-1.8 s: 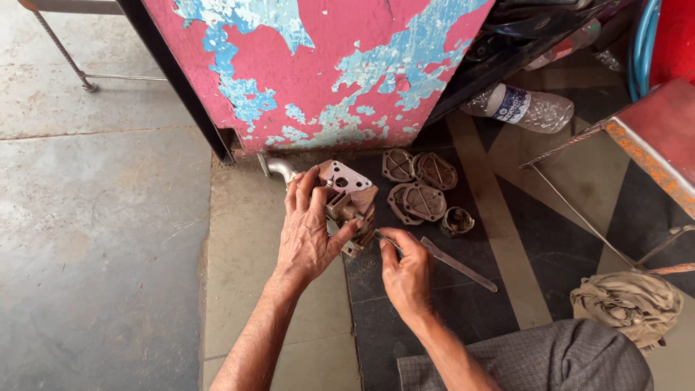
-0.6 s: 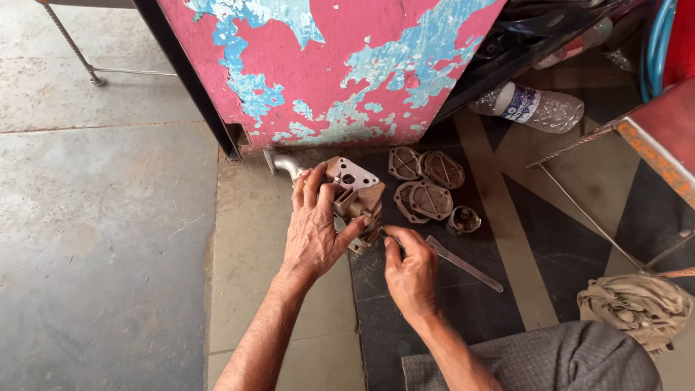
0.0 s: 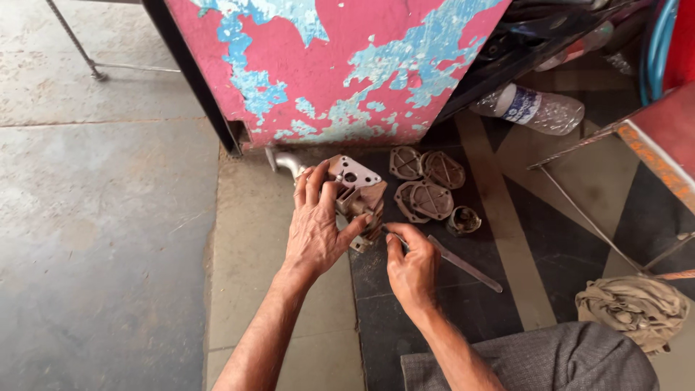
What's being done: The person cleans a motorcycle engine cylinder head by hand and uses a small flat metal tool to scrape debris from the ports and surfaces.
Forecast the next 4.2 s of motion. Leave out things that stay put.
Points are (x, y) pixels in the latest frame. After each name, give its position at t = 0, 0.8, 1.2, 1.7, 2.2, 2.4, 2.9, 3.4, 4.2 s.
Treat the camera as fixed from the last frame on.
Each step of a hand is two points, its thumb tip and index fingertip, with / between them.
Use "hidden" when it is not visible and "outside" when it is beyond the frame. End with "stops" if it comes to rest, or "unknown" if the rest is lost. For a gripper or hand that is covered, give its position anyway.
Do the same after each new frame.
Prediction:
small flat metal scraper blade: (392, 236) (392, 236) (398, 235) (398, 254) (407, 228) (404, 227) (393, 235) (403, 234) (381, 235)
right hand: (389, 236)/(386, 228) (389, 238)/(387, 231) (391, 236)/(388, 227) (395, 257)/(391, 250) (401, 233)/(399, 225) (393, 234)/(391, 225) (385, 240)/(385, 236) (396, 236)/(393, 232) (381, 237)/(379, 239)

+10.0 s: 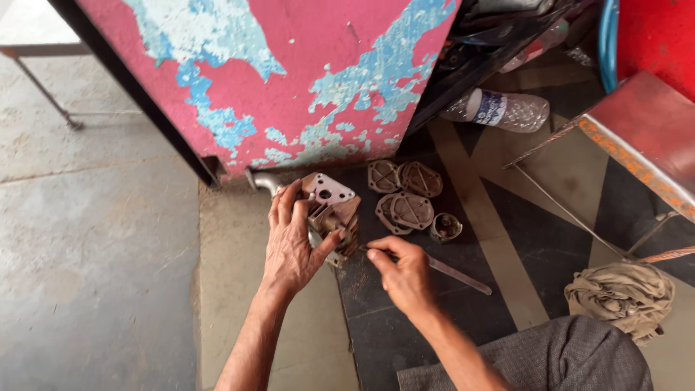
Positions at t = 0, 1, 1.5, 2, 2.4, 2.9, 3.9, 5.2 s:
small flat metal scraper blade: (376, 250) (368, 246) (363, 252) (369, 249) (366, 249) (368, 247) (369, 248) (358, 255)

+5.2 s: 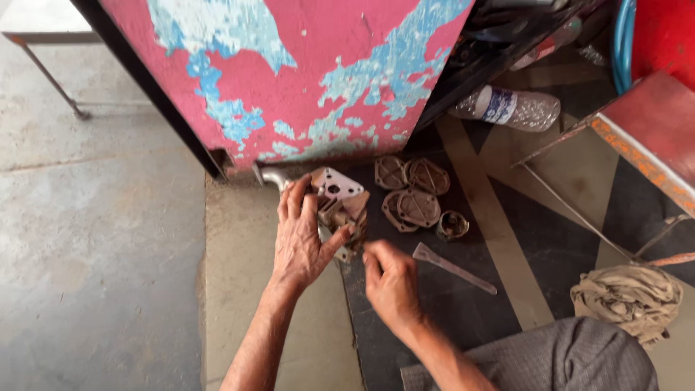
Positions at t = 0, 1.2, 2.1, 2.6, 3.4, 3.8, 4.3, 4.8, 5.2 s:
small flat metal scraper blade: (366, 251) (369, 249) (374, 248) (366, 254) (368, 250) (371, 247) (383, 246) (378, 242) (377, 242)
right hand: (366, 252)/(366, 248) (370, 251)/(368, 248) (369, 250)/(368, 249) (364, 252)/(364, 250) (365, 250)/(362, 249) (366, 248)/(365, 248) (382, 247)/(379, 244) (374, 242)/(374, 239) (372, 246)/(371, 244)

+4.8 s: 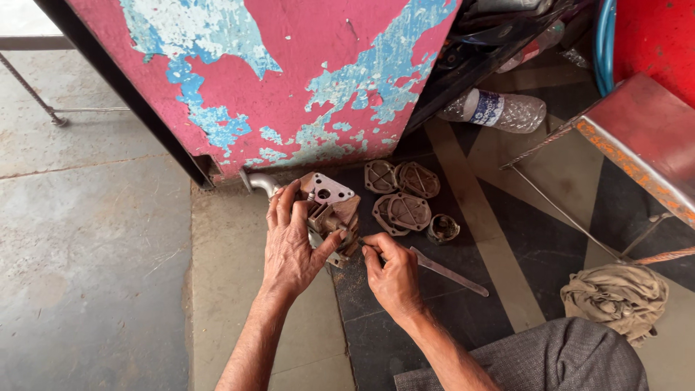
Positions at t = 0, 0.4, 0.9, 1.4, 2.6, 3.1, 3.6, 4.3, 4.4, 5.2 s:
small flat metal scraper blade: (368, 247) (367, 247) (367, 247) (366, 251) (360, 266) (369, 247) (350, 260) (367, 246) (365, 246) (363, 251)
right hand: (364, 247)/(365, 243) (362, 251)/(362, 249) (364, 249)/(365, 250) (363, 251)/(363, 249) (361, 265)/(358, 264) (372, 248)/(368, 243) (358, 266)/(353, 260) (366, 247)/(364, 243) (361, 252)/(362, 247) (360, 253)/(359, 252)

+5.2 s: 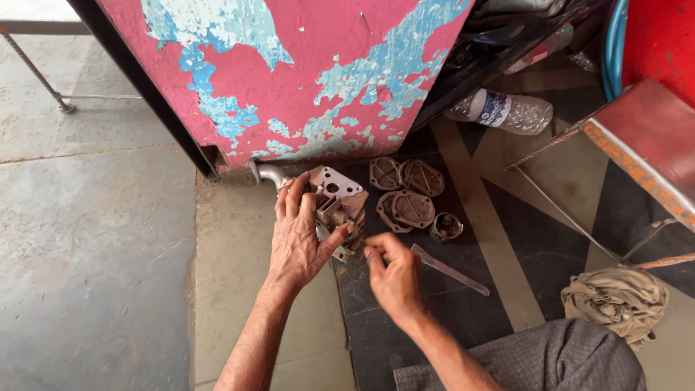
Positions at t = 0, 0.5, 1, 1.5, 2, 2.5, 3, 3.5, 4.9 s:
small flat metal scraper blade: (370, 248) (371, 249) (372, 245) (379, 248) (380, 240) (370, 242) (376, 242) (376, 235) (375, 233)
right hand: (367, 249)/(366, 248) (366, 250)/(366, 248) (372, 244)/(369, 241) (379, 246)/(376, 242) (379, 241)/(375, 234) (370, 244)/(365, 238) (373, 240)/(369, 235) (376, 236)/(370, 229) (374, 231)/(369, 225)

